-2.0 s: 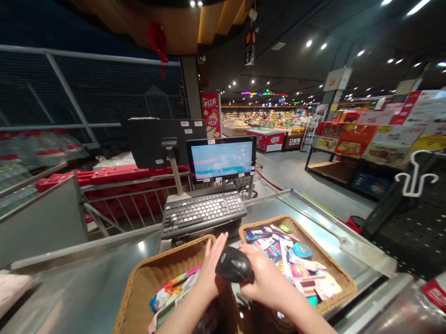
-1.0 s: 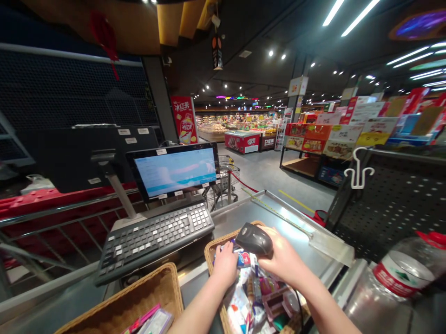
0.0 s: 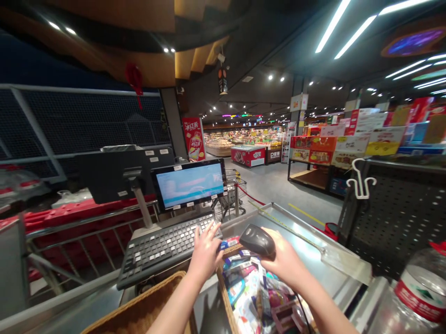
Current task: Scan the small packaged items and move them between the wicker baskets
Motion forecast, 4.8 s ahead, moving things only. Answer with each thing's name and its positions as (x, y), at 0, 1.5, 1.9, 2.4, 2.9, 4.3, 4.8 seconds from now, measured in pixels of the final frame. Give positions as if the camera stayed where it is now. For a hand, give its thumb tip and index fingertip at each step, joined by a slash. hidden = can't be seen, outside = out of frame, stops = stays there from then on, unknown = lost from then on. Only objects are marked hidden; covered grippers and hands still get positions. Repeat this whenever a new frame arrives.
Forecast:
black barcode scanner: (257, 241) (224, 258) (206, 269) (175, 308) outside (248, 259) (252, 252)
blue and red candy packet: (229, 243) (184, 241) (162, 265) outside outside hidden hidden
left hand: (220, 248)/(222, 249) (174, 248)/(179, 246) (154, 270)/(159, 266) outside outside (241, 286)/(245, 269) (252, 271)/(257, 265)
right hand: (263, 257)/(254, 234) (234, 277)/(219, 254) (215, 290)/(202, 268) (187, 332)/(173, 312) outside (258, 278)/(243, 260) (264, 269)/(250, 251)

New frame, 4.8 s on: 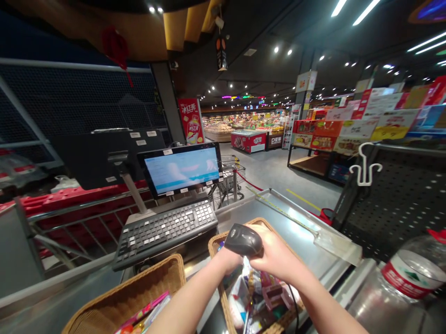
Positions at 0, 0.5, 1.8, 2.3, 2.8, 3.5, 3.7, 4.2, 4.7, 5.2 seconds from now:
black barcode scanner: (243, 240) (246, 237) (205, 249) (194, 260) (185, 266) (148, 316) (138, 330) outside (204, 284) (257, 238)
light blue mint tin: hidden hidden (166, 233) (152, 243) (148, 251) (124, 311) outside outside hidden hidden
right hand: (255, 257)/(241, 240) (254, 253)/(242, 238) (217, 267)/(202, 247) (203, 282)/(191, 265) (197, 290)/(183, 269) outside/(146, 332) outside/(135, 333) outside (215, 310)/(198, 285) (269, 257)/(254, 239)

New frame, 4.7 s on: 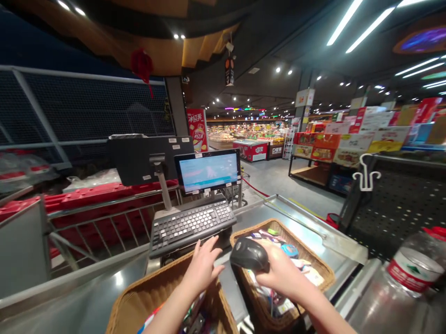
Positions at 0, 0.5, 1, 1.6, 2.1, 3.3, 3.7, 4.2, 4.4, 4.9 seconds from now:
black barcode scanner: (249, 254) (286, 223) (288, 215) (284, 219) (285, 218) (283, 221) (283, 221) (276, 216) (268, 216) (243, 228)
white and blue candy stick pack: hidden hidden hidden hidden hidden (269, 247) (268, 248) (247, 222) (238, 218) (211, 219)
left hand: (220, 266)/(222, 255) (248, 242)/(248, 237) (251, 235)/(256, 235) (256, 245)/(251, 243) (265, 240)/(268, 241) (266, 250)/(266, 246) (265, 260)/(264, 255) (237, 228)/(238, 228) (224, 227)/(226, 227) (194, 230)/(196, 230)
right hand: (261, 273)/(245, 255) (297, 237)/(284, 224) (297, 228)/(287, 217) (292, 232)/(278, 214) (292, 230)/(280, 214) (291, 234)/(279, 218) (291, 234)/(279, 218) (282, 228)/(272, 212) (275, 227)/(265, 213) (252, 241)/(240, 226)

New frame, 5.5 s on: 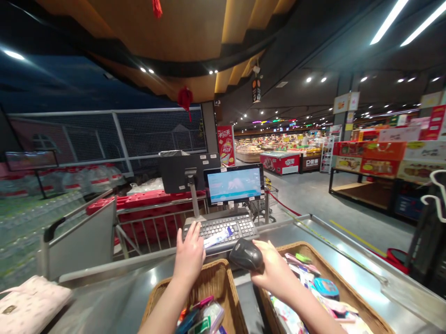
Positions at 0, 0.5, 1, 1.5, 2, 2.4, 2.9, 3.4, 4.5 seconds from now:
black barcode scanner: (247, 256) (240, 263) (229, 275) (221, 292) (254, 284) (309, 262) (325, 253) (323, 248) (268, 237)
white and blue candy stick pack: (218, 238) (209, 243) (197, 269) (192, 330) (214, 312) stops
white and blue candy stick pack: hidden hidden hidden hidden hidden hidden hidden (299, 271) (241, 228)
left hand: (200, 247)/(204, 246) (191, 254)/(195, 252) (177, 283)/(183, 280) outside/(179, 333) (218, 312)/(219, 298) (301, 301)/(296, 282) (302, 285)/(302, 280) (292, 276)/(291, 271) (226, 240)/(226, 241)
right hand: (258, 274)/(246, 259) (250, 281)/(238, 264) (240, 294)/(228, 280) (230, 311)/(221, 299) (265, 305)/(253, 289) (321, 284)/(305, 265) (336, 271)/(321, 252) (336, 266)/(316, 242) (275, 250)/(265, 232)

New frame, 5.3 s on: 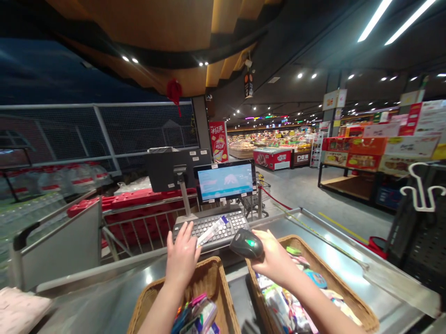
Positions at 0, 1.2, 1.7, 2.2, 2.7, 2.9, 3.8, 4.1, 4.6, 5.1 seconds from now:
black barcode scanner: (247, 245) (211, 284) (216, 284) (297, 251) (323, 242) (317, 240) (301, 233) (285, 230) (268, 238) (261, 243)
white and blue candy stick pack: (213, 230) (182, 308) (187, 323) hidden hidden hidden hidden hidden hidden hidden
white and blue candy stick pack: hidden hidden hidden hidden (324, 253) (324, 253) (278, 234) (260, 226) (236, 222) (228, 225)
left hand: (197, 245)/(197, 247) (162, 331)/(168, 325) outside/(183, 311) (277, 286)/(279, 268) (288, 265)/(292, 260) (278, 265)/(277, 266) (253, 245)/(254, 246) (238, 236)/(240, 235) (217, 232)/(218, 230) (211, 235)/(211, 231)
right hand: (255, 262)/(244, 244) (221, 300)/(213, 296) (229, 303)/(219, 293) (306, 271)/(291, 252) (334, 260)/(320, 243) (329, 257)/(313, 238) (306, 247)/(296, 230) (291, 244)/(281, 226) (277, 254)/(264, 238) (270, 258)/(258, 243)

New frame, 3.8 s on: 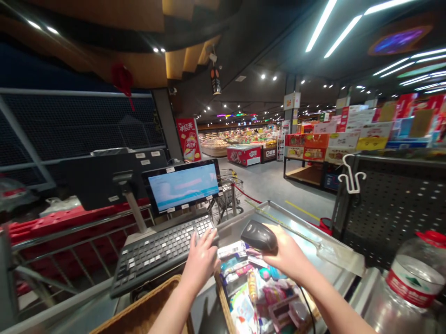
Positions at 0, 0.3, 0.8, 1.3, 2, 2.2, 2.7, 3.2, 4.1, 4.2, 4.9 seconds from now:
black barcode scanner: (259, 238) (243, 238) (223, 253) (215, 262) (194, 279) (183, 289) (152, 330) (172, 328) (271, 256) (271, 255) (270, 245)
white and blue candy stick pack: (231, 250) (205, 248) (173, 250) (166, 253) (144, 275) (132, 295) outside outside hidden hidden hidden
yellow striped candy pack: (252, 287) (252, 287) (252, 287) (252, 287) (252, 287) (252, 287) (252, 287) (252, 287) (252, 287) (252, 287) (248, 272)
left hand: (216, 258)/(216, 258) (195, 253)/(198, 251) (166, 255)/(168, 252) (157, 261)/(159, 256) (131, 290)/(133, 286) (113, 316)/(117, 310) outside outside (248, 287)/(250, 277) (251, 288)/(250, 279) (250, 282)/(250, 271)
right hand: (264, 252)/(255, 235) (249, 253)/(240, 234) (233, 271)/(219, 255) (225, 279)/(212, 262) (207, 297)/(193, 281) (196, 308)/(182, 299) outside outside (282, 277)/(268, 257) (282, 274)/(268, 256) (281, 262)/(268, 248)

